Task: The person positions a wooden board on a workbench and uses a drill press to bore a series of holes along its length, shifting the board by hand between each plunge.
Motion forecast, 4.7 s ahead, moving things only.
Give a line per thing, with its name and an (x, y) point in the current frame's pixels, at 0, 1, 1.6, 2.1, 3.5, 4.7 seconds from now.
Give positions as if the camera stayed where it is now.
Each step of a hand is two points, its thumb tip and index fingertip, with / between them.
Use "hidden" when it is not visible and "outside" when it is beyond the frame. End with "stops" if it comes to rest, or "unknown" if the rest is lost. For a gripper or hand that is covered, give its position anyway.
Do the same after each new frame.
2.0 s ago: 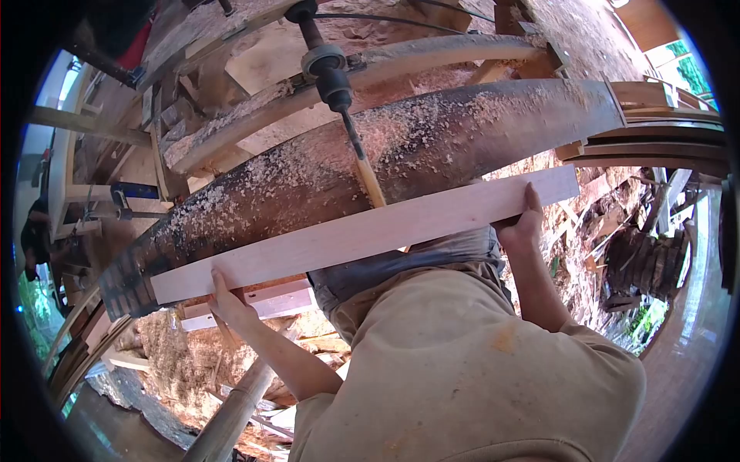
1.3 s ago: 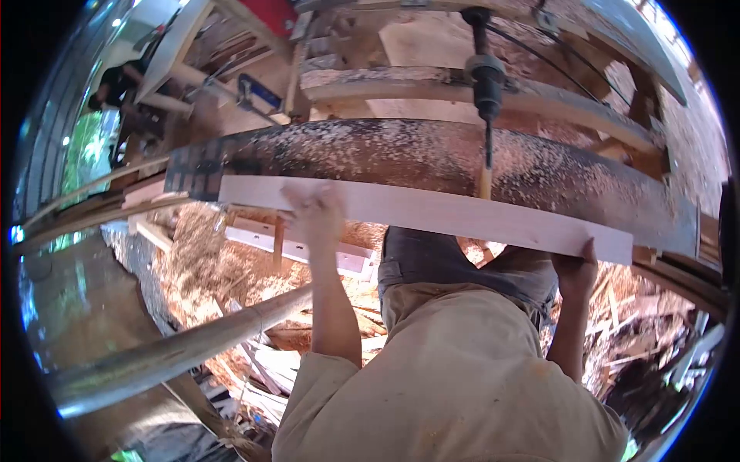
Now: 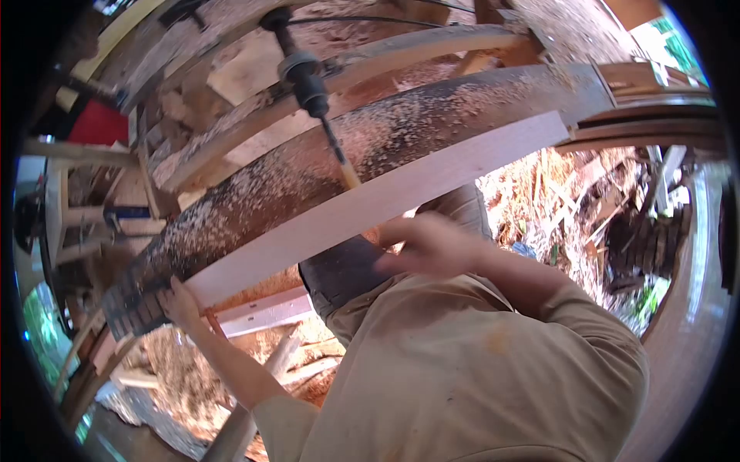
long pale wooden board: (370, 204) (366, 205) (346, 217) (330, 228) (338, 246) (335, 245)
left hand: (172, 274)/(169, 285) (170, 271)/(164, 287) (253, 234)/(237, 236) (194, 244)/(204, 248) (241, 234)/(223, 230) (236, 239)/(217, 237)
right hand: (384, 268)/(378, 250) (564, 120)/(560, 115) (547, 138)/(539, 132) (518, 130)/(512, 149) (465, 142)/(459, 118) (460, 135)/(454, 112)

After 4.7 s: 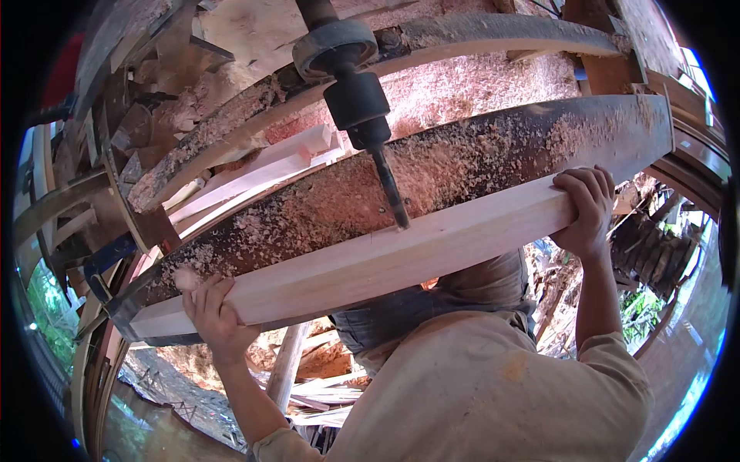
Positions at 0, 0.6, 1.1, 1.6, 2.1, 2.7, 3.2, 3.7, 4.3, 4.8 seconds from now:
long pale wooden board: (364, 266) (356, 258) (320, 243) (274, 209) (350, 242) (347, 225) (347, 225) (348, 249) (377, 253) (347, 237)
left hand: (255, 298)/(231, 303) (256, 290)/(229, 288) (252, 295)/(229, 281) (258, 288)/(230, 279) (323, 318)/(302, 309) (303, 184)/(315, 156) (270, 195)/(277, 183) (174, 329)/(160, 322) (194, 345)/(193, 343) (192, 315)/(194, 323)
right hand: (552, 203)/(559, 179) (550, 190)/(554, 160) (544, 187)/(552, 151) (540, 194)/(556, 156) (568, 225)/(588, 193) (475, 233)/(452, 198) (433, 157)/(414, 149) (523, 266)/(520, 223) (543, 248)/(548, 237) (510, 245)/(489, 232)

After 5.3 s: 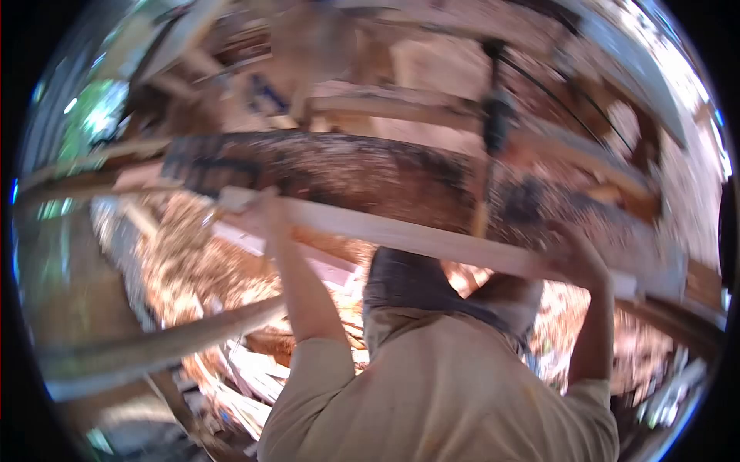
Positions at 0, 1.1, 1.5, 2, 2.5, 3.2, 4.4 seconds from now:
long pale wooden board: (422, 239) (441, 280) (429, 276) (428, 273) (429, 273) (434, 268) (448, 213)
left hand: (251, 191)/(252, 190) (255, 164)/(243, 180) (234, 157)/(231, 164) (235, 157)/(230, 166) (236, 159)/(231, 169) (234, 160)/(231, 171) (385, 155)/(376, 161)
right hand: (546, 259)/(548, 220) (549, 250)/(551, 226) (568, 257)/(576, 229) (568, 248)/(576, 225) (570, 244)/(576, 224) (567, 238)/(578, 216) (523, 220)/(541, 189)

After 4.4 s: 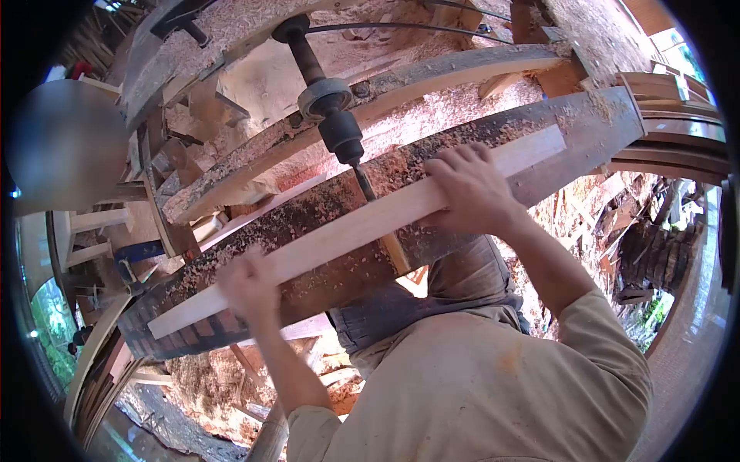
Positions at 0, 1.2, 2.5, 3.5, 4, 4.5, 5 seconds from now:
long pale wooden board: (361, 226) (374, 252) (362, 239) (358, 225) (360, 225) (365, 259) (374, 243)
left hand: (256, 247)/(256, 253) (362, 272)/(330, 272) (299, 245)/(300, 248) (291, 236)/(293, 243) (290, 227)/(290, 230) (299, 252)/(299, 269) (287, 265)/(291, 257)
right hand: (433, 209)/(432, 163) (454, 232)/(454, 202) (452, 215)/(446, 191) (451, 201)/(440, 174) (443, 200)/(435, 168) (482, 224)/(482, 191) (485, 211)/(473, 189)

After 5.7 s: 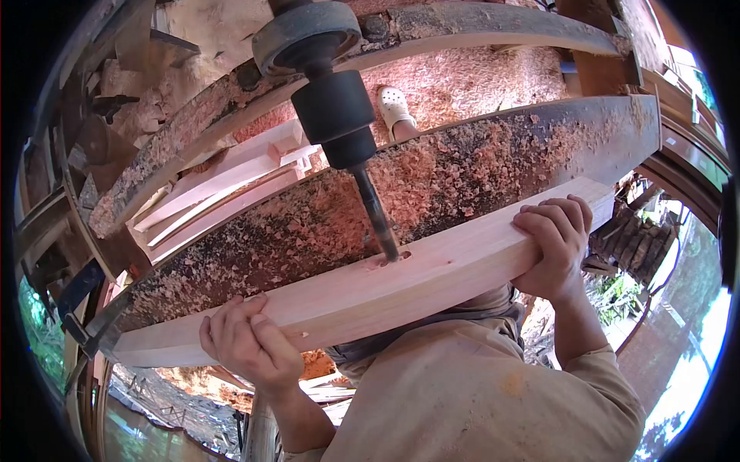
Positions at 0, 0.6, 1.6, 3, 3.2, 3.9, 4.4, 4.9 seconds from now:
long pale wooden board: (372, 291) (368, 290) (357, 278) (363, 277) (366, 298) (374, 282) (373, 299) (371, 289)
left hand: (256, 313)/(259, 298) (256, 312)/(260, 298) (238, 298)/(242, 279) (232, 296)/(245, 284) (246, 310)/(258, 298) (234, 301)/(245, 289) (256, 309)/(263, 297) (249, 304)/(260, 291)
right hand: (526, 244)/(521, 218) (522, 236)/(520, 212) (518, 219)/(519, 190) (516, 221)/(514, 195) (515, 250)/(515, 227) (512, 237)/(514, 211) (519, 251)/(520, 229) (521, 240)/(521, 214)

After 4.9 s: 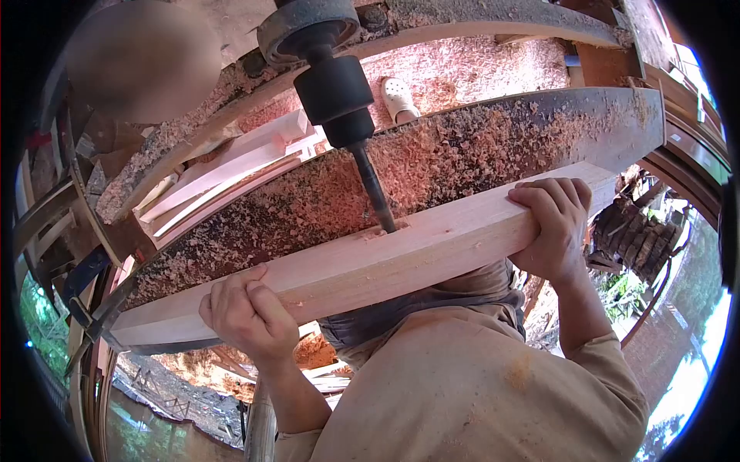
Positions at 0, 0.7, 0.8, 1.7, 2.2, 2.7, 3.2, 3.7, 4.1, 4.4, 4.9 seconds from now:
long pale wooden board: (370, 266) (372, 262) (372, 255) (374, 264) (398, 243) (381, 245) (347, 255) (366, 263) (359, 249) (375, 247) (370, 248)
left hand: (251, 281)/(262, 270) (255, 282)/(264, 270) (247, 274)/(258, 264) (254, 275)/(265, 266) (237, 265)/(252, 256) (240, 267)/(253, 262) (234, 277)/(244, 270) (241, 286)/(250, 275) (227, 274)/(240, 265) (234, 272)/(247, 264) (236, 272)/(248, 263)
right hand: (520, 223)/(519, 196) (522, 218)/(520, 193) (520, 210)/(518, 184) (522, 219)/(524, 195) (522, 205)/(521, 181) (523, 203)/(519, 173) (509, 205)/(506, 174) (512, 223)/(510, 195) (502, 205)/(503, 174) (513, 206)/(513, 174) (515, 200)/(514, 173)

